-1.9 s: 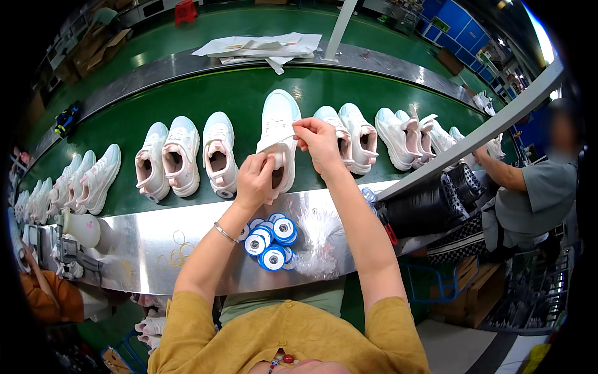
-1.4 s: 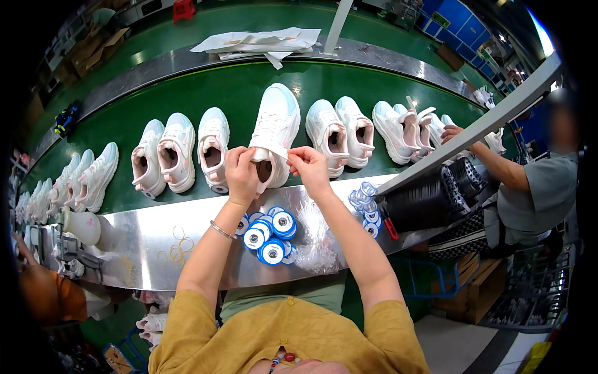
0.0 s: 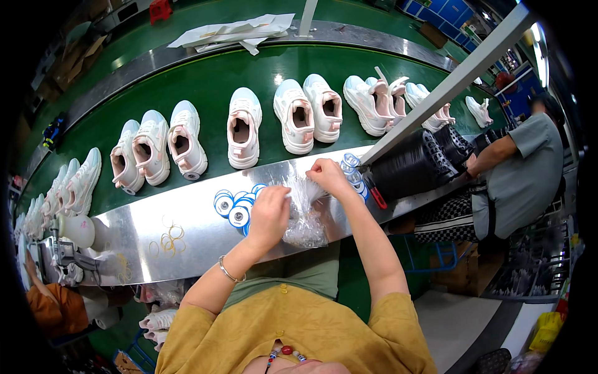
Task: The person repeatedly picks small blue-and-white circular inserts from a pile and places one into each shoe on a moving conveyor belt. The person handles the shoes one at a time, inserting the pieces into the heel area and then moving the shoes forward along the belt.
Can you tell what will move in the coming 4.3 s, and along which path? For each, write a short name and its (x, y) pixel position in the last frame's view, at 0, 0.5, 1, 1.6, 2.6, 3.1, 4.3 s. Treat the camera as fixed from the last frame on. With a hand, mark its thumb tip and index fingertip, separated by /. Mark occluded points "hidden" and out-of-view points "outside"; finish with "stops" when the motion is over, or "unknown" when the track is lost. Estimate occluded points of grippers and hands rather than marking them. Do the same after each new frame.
round blue-and-white tag: (262, 203) (262, 203) (269, 197) (278, 189) (293, 161) (299, 169) hidden
thin clear plastic fastener: hidden hidden (329, 155) (297, 172) (302, 160) (302, 159) (297, 141)
left hand: (289, 201)/(288, 190) (324, 230)/(314, 205) (280, 198)/(277, 180) (282, 186)/(275, 183) (294, 162)/(290, 160) (295, 162)/(298, 158) (292, 140)/(294, 142)
right hand: (306, 172)/(314, 174) (336, 143)/(337, 147) (329, 152)/(329, 155) (306, 175)/(304, 174) (305, 163)/(307, 165) (307, 165)/(309, 163) (307, 145)/(305, 143)

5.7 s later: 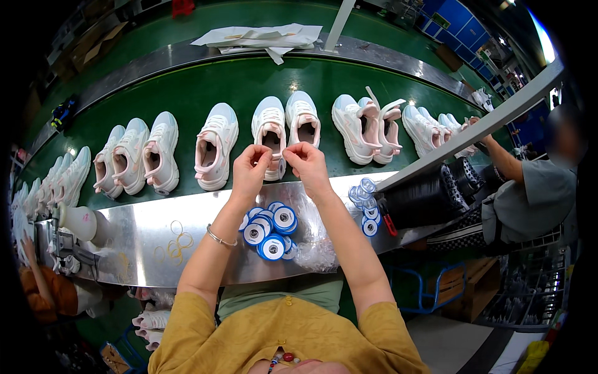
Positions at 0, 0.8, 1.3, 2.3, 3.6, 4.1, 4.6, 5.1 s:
round blue-and-white tag: (284, 218) (284, 218) (284, 218) (284, 218) (327, 208) (314, 208) (328, 194) (350, 175)
thin clear plastic fastener: hidden hidden hidden hidden (360, 181) (343, 184) (345, 187) (339, 185)
left hand: (269, 154)/(271, 154) (274, 164)/(279, 144) (274, 161)/(277, 141) (334, 226)/(339, 217) (319, 205)/(313, 196) (309, 205)/(307, 200) (316, 190)/(311, 190) (333, 175)/(330, 175)
right hand: (286, 153)/(286, 152) (279, 155)/(281, 155) (285, 153)/(284, 157) (328, 189)/(331, 188) (362, 180)/(363, 182) (346, 184)/(346, 185) (348, 186)/(349, 189) (343, 187)/(345, 193)

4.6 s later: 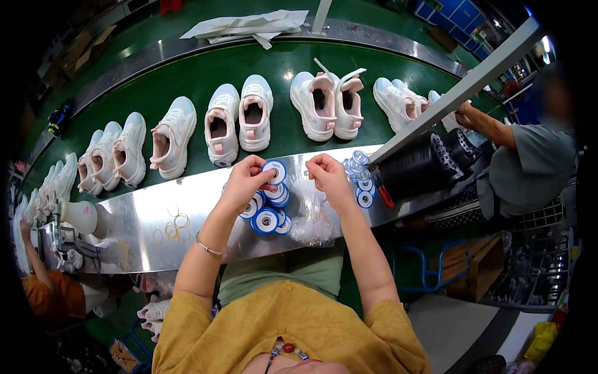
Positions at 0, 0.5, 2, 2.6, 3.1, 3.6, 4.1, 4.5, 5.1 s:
round blue-and-white tag: (274, 172) (286, 152) hidden hidden hidden hidden hidden hidden hidden
thin clear plastic fastener: (306, 165) (296, 163) (320, 153) (332, 132) (325, 128) (325, 118) (333, 121) (329, 121) (326, 120)
left hand: (273, 170)/(270, 170) (287, 154)/(284, 154) (316, 156)/(315, 153) (322, 129)/(322, 130) (321, 127)/(321, 129) (326, 123)/(326, 125) (328, 121)/(327, 123) (323, 119)/(322, 118) (323, 125)/(321, 115)
right hand: (308, 164)/(309, 167) (300, 165)/(303, 171) (325, 158)/(322, 158) (344, 134)/(343, 135) (332, 132)/(330, 128) (330, 119)/(329, 116) (339, 121)/(337, 121) (336, 118)/(334, 120) (332, 121)/(326, 122)

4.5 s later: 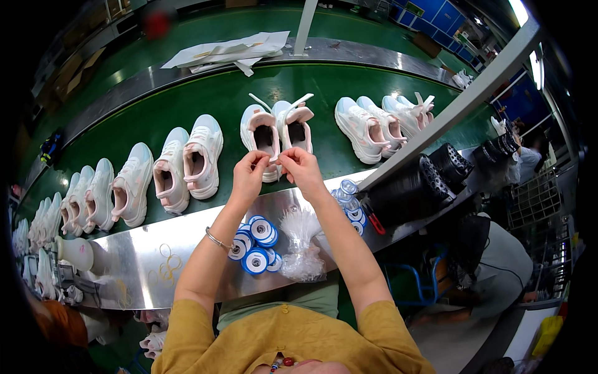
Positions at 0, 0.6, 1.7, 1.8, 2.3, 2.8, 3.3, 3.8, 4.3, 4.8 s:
white and pink sneaker: (261, 137) (261, 137) (261, 137) (261, 137) (258, 143) (265, 148) (267, 145) (275, 143) (281, 146) (274, 144)
left hand: (267, 159)/(268, 156) (268, 164)/(266, 154) (264, 159)/(260, 152) (261, 153)/(255, 142) (277, 173)/(275, 162) (277, 180)/(278, 170) (263, 176)/(263, 166) (269, 167)/(262, 148) (281, 177)/(275, 155) (275, 180)/(262, 156)
right hand: (281, 156)/(279, 158) (276, 159)/(272, 161) (276, 159)/(276, 163) (285, 155)/(284, 158) (258, 127)/(259, 119) (277, 151)/(273, 147) (277, 164)/(274, 157) (282, 182)/(277, 167) (305, 155)/(303, 146) (287, 169)/(281, 150)

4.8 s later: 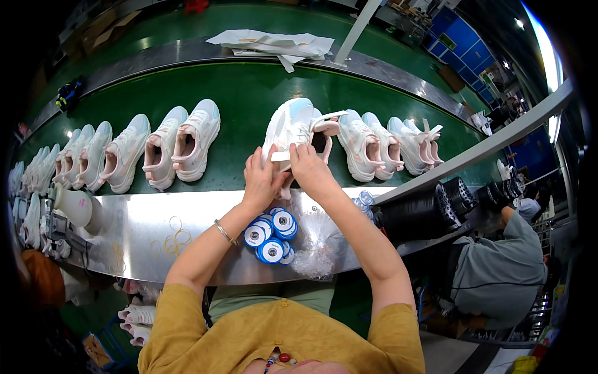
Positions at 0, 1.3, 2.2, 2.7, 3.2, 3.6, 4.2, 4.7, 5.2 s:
white and pink sneaker: (290, 138) (242, 140) stops
white and pink sneaker: (320, 138) (320, 138) (312, 133) (310, 142) (314, 142) (311, 141) (307, 139) (290, 137) (279, 143)
left hand: (283, 174)/(275, 148) (287, 145)/(280, 129) (304, 171)/(303, 162) (300, 175)/(295, 167) (290, 171)/(288, 168) (287, 165)/(286, 166) (293, 163)/(290, 164) (281, 156)/(274, 148) (341, 250)/(343, 235)
right hand: (297, 166)/(296, 146) (320, 126)/(326, 121) (297, 153)/(298, 148) (324, 148)/(320, 139) (327, 134)/(325, 129) (316, 156)/(312, 148) (311, 164)/(308, 154) (363, 197)/(361, 195) (339, 200)/(343, 200)

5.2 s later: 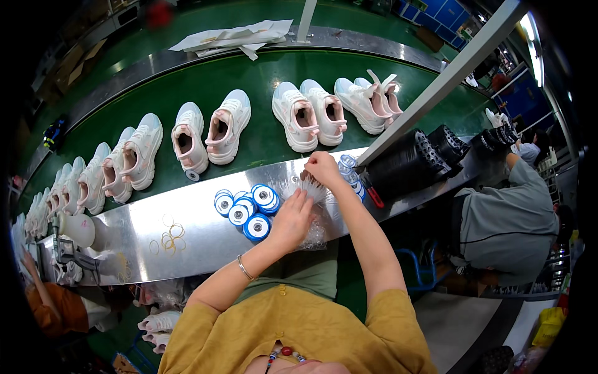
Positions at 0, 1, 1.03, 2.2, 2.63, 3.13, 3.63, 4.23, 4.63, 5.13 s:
round blue-and-white tag: (263, 195) hidden hidden (267, 191) (261, 188) (262, 180) (265, 171) (267, 171) (272, 159) (276, 148)
thin clear plastic fastener: hidden (333, 176) (339, 175) (292, 179) (280, 181) (266, 176) (267, 167) (265, 163) (269, 149) (274, 120)
left hand: (311, 217)/(309, 200) (327, 178)/(327, 172) (335, 177)/(335, 172) (270, 192)/(259, 183) (260, 185)/(252, 190) (257, 179)/(255, 173) (251, 172)/(251, 168) (260, 169)/(261, 167) (264, 147)/(264, 150) (269, 115)/(268, 119)
right hand: (306, 167)/(311, 167) (340, 174)/(339, 176) (345, 177)/(345, 178) (294, 177)/(295, 179) (280, 181)/(282, 181) (266, 175)/(267, 174) (271, 171)/(273, 171) (272, 167)/(271, 166) (273, 156)/(273, 148) (281, 121)/(281, 116)

